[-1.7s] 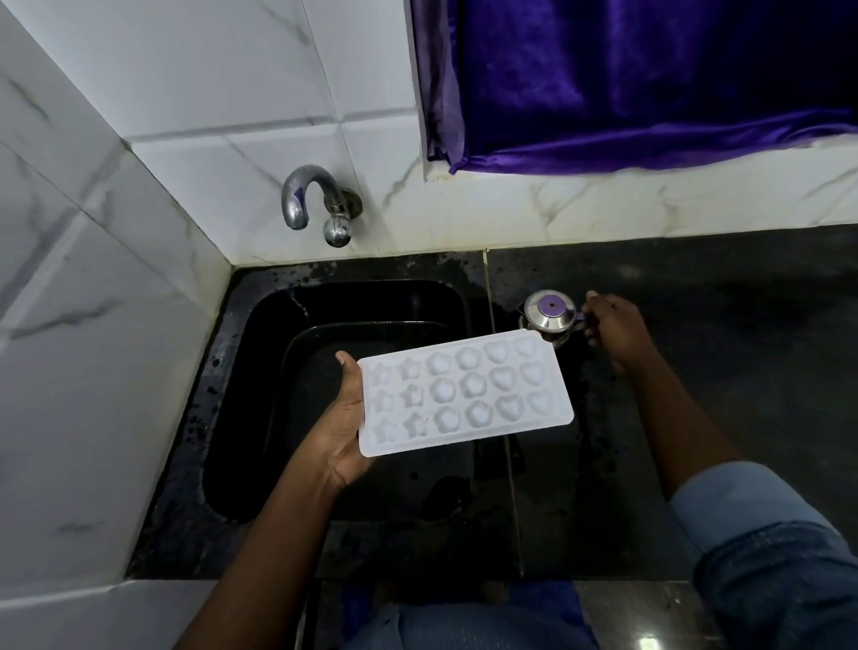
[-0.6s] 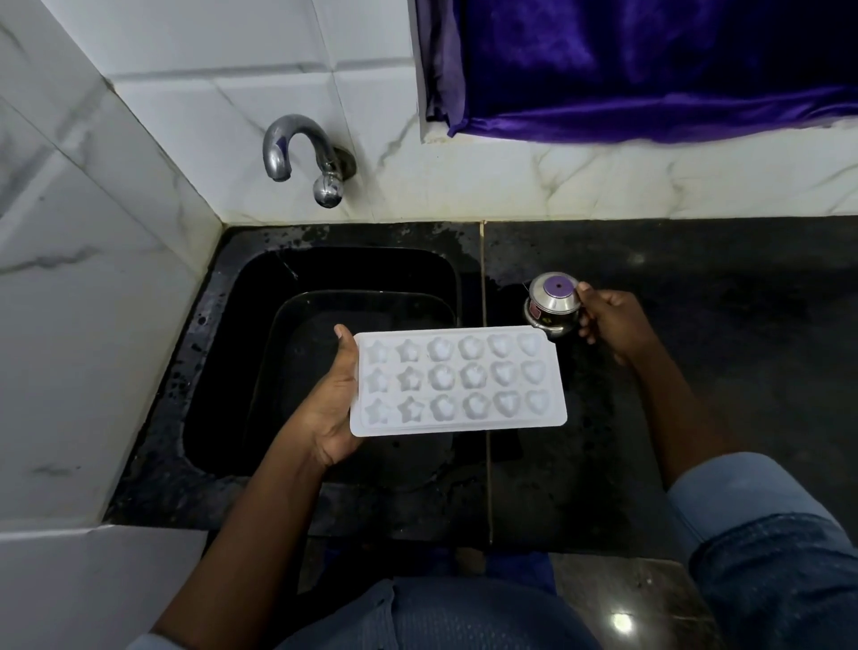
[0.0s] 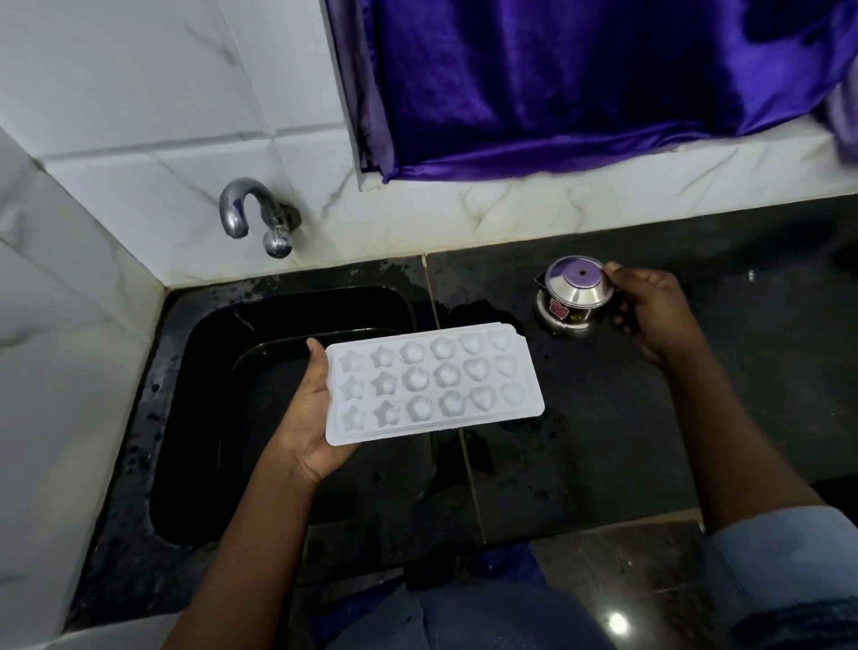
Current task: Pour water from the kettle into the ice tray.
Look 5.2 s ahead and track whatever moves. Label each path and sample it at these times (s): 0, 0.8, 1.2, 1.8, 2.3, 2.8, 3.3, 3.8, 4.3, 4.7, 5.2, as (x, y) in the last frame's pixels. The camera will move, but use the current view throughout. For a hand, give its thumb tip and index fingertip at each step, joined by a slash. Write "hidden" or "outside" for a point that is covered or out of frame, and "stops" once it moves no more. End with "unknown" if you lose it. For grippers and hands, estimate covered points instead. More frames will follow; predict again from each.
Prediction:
white plastic ice tray: (434, 383) (457, 365) (461, 362) (455, 366) (453, 375) (454, 381) stops
small steel kettle: (574, 295) (603, 282) (590, 277) (583, 275) (582, 279) (584, 280) (569, 271) (559, 267) (546, 263) (527, 262) (519, 262)
left hand: (315, 339)/(393, 350) (326, 323)/(408, 330) (330, 321)/(409, 329) (323, 329)/(400, 333) (318, 338)/(399, 342) (317, 341)/(396, 346) stops
right hand: (608, 266)/(603, 293) (632, 230)/(629, 262) (605, 222)/(616, 258) (595, 221)/(612, 257) (589, 223)/(612, 257) (594, 221)/(629, 255) (578, 212)/(607, 246) (571, 206)/(591, 242) (555, 201)/(580, 235) (531, 201)/(557, 234) (519, 201)/(539, 233)

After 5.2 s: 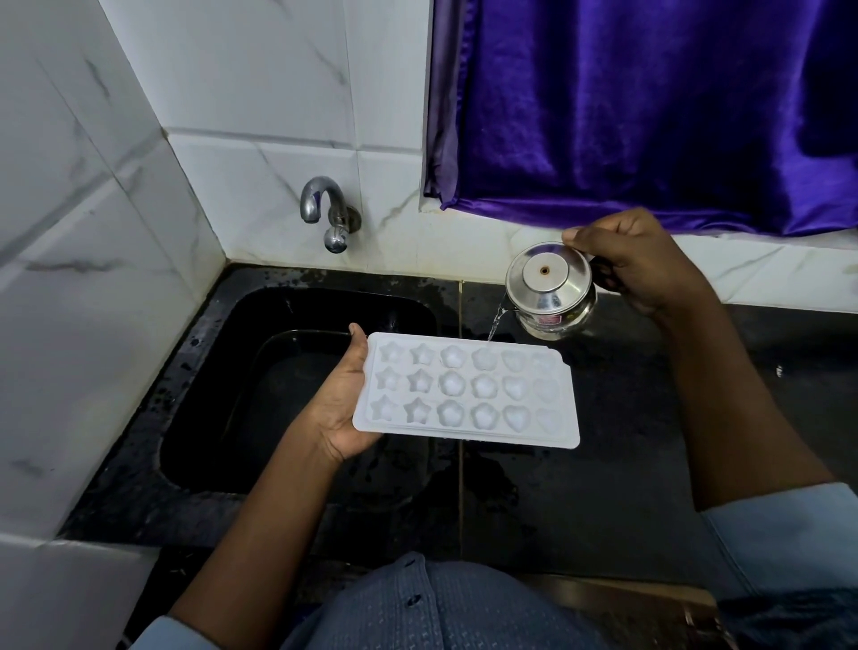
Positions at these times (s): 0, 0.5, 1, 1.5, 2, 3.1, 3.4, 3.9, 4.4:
white plastic ice tray: (466, 389) (470, 391) (475, 394) (477, 396) (475, 394) (485, 396) stops
small steel kettle: (551, 290) (547, 290) (532, 290) (526, 290) (523, 289) (499, 288) (494, 289) (476, 288) (474, 285)
left hand: (356, 323)/(422, 347) (362, 323)/(428, 349) (365, 326)/(435, 353) (366, 328)/(434, 355) (365, 327)/(433, 353) (375, 325)/(444, 356) stops
right hand: (562, 236)/(574, 269) (558, 235)/(576, 271) (538, 231)/(559, 267) (534, 233)/(554, 271) (532, 234)/(551, 271) (503, 233)/(533, 268) (498, 232)/(533, 271) (479, 234)/(510, 270) (476, 229)/(507, 265)

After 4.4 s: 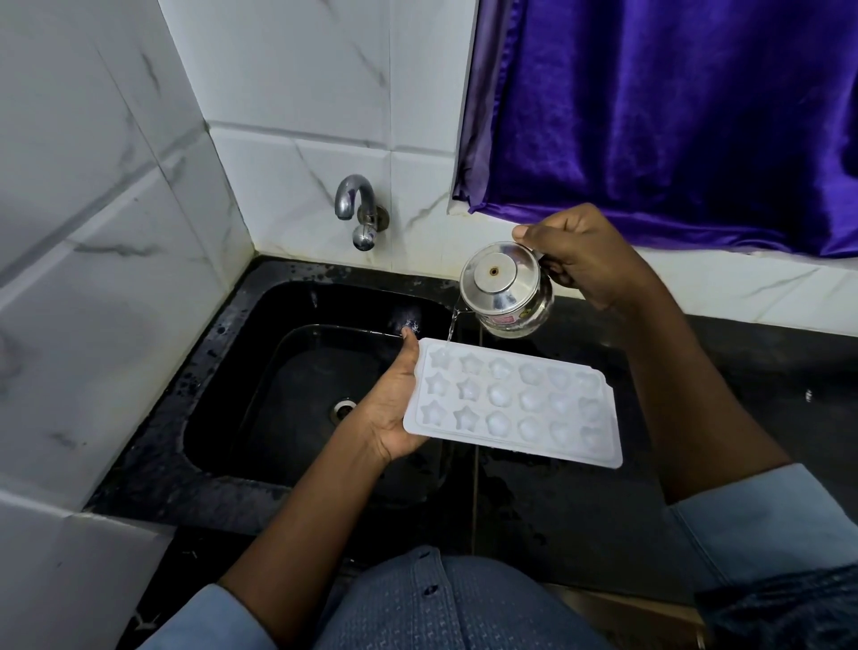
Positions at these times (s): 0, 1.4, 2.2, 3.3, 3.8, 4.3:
white plastic ice tray: (513, 401) (511, 391) (498, 388) (490, 388) stops
small steel kettle: (507, 288) (506, 297) (519, 298) (533, 295) (546, 300) (546, 301)
left hand: (409, 327)/(475, 361) (406, 327)/(468, 356) (394, 324)/(457, 352) (385, 324)/(448, 350) (379, 325)/(442, 349) (379, 326)/(441, 348)
right hand: (513, 233)/(542, 270) (511, 242)/(547, 278) (526, 241)/(566, 277) (539, 237)/(582, 276) (554, 242)/(593, 283) (554, 240)/(593, 280)

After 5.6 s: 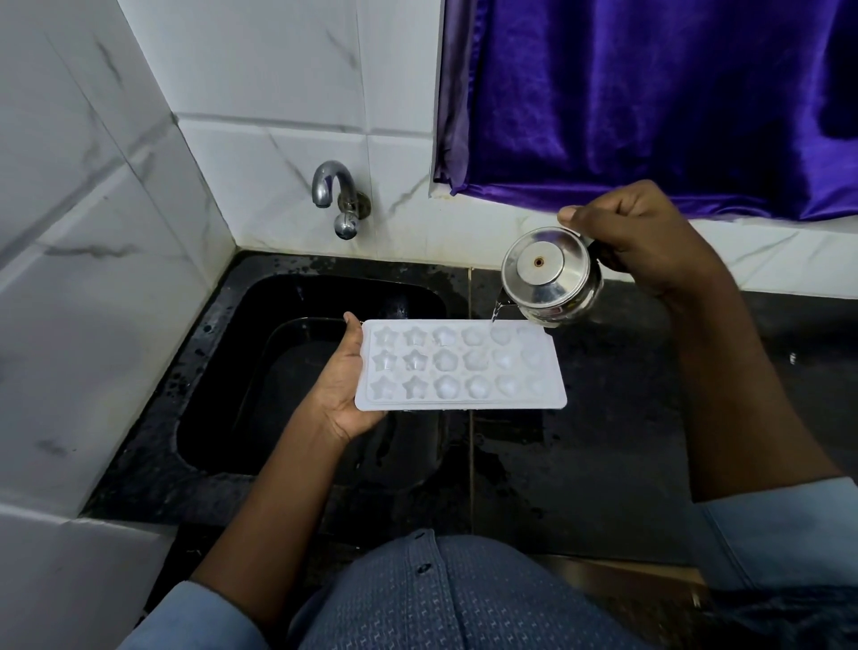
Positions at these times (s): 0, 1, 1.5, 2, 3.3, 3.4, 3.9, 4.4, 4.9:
white plastic ice tray: (460, 365) (454, 363) (454, 364) (455, 365) (449, 366) (447, 365) (442, 365) (441, 363) (440, 358)
small steel kettle: (551, 276) (568, 289) (574, 295) (576, 295) (601, 300) (601, 301) (596, 297) (592, 304) (592, 314)
left hand: (351, 312)/(415, 330) (347, 310)/(418, 329) (349, 309)/(418, 328) (350, 310)/(422, 331) (344, 310)/(417, 332) (343, 310)/(416, 331) (338, 309)/(410, 330) stops
right hand: (556, 216)/(607, 254) (575, 230)/(616, 268) (583, 240)/(612, 279) (585, 237)/(605, 275) (611, 245)/(654, 284) (613, 244)/(656, 284) (606, 242)/(651, 282) (600, 251)/(651, 292) (598, 258)/(636, 300)

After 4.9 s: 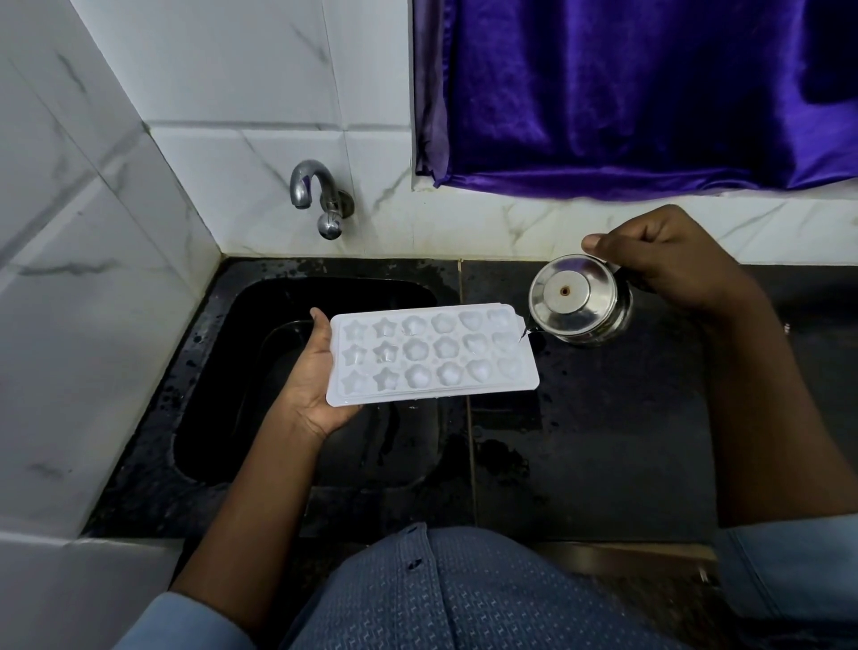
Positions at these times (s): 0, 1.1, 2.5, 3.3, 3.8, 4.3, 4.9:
white plastic ice tray: (430, 354) (440, 361) (447, 365) (442, 366) (444, 366) stops
small steel kettle: (579, 299) (562, 310) (535, 310) (525, 309) (520, 308) (503, 308) (495, 313)
left hand: (320, 307)/(394, 321) (327, 312)/(404, 328) (333, 315)/(411, 329) (328, 317)/(403, 331) (332, 317)/(406, 332) stops
right hand: (581, 242)/(623, 282) (567, 251)/(588, 293) (537, 250)/(593, 291) (525, 247)/(582, 289) (520, 247)/(577, 286) (499, 251)/(569, 278) (492, 255)/(559, 284)

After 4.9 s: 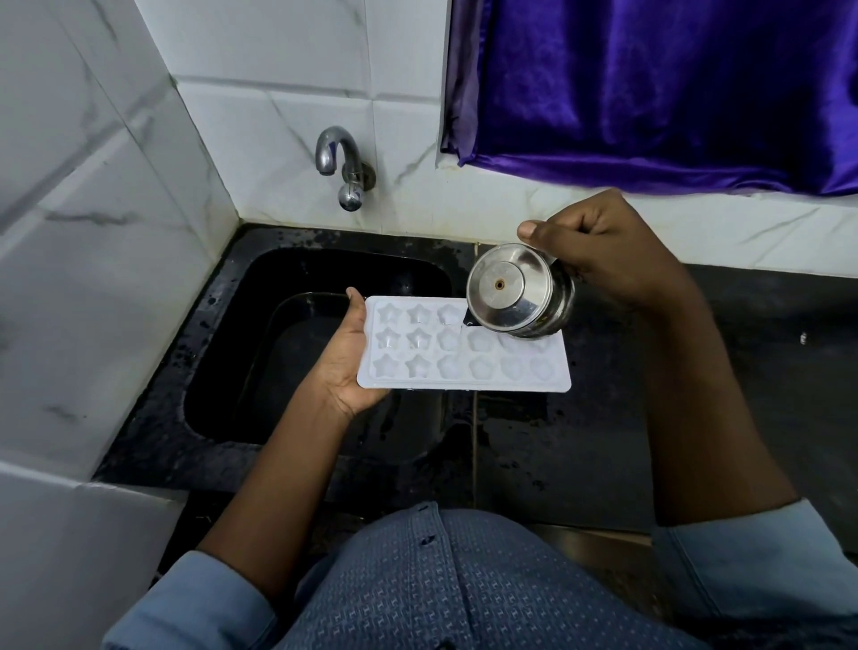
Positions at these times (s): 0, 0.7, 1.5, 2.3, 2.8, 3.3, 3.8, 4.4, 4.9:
white plastic ice tray: (464, 344) (468, 345) (490, 354) (487, 351) (490, 353) (492, 351) (492, 352) (488, 349) (464, 348)
small steel kettle: (519, 290) (515, 290) (508, 294) (501, 300) (480, 299) (482, 294) (477, 293) (483, 287) (537, 253)
left hand: (355, 286)/(425, 310) (359, 287)/(428, 310) (381, 289)/(449, 316) (376, 290)/(447, 311) (385, 290)/(458, 311) (390, 290)/(464, 313) (387, 291)/(462, 311) (380, 290)/(453, 308) (358, 293)/(426, 312)
right hand: (520, 230)/(587, 264) (513, 231)/(569, 272) (501, 231)/(556, 273) (495, 238)/(550, 278) (472, 241)/(533, 277) (473, 236)/(534, 273) (469, 235)/(540, 263) (495, 215)/(546, 262) (579, 194)/(591, 236)

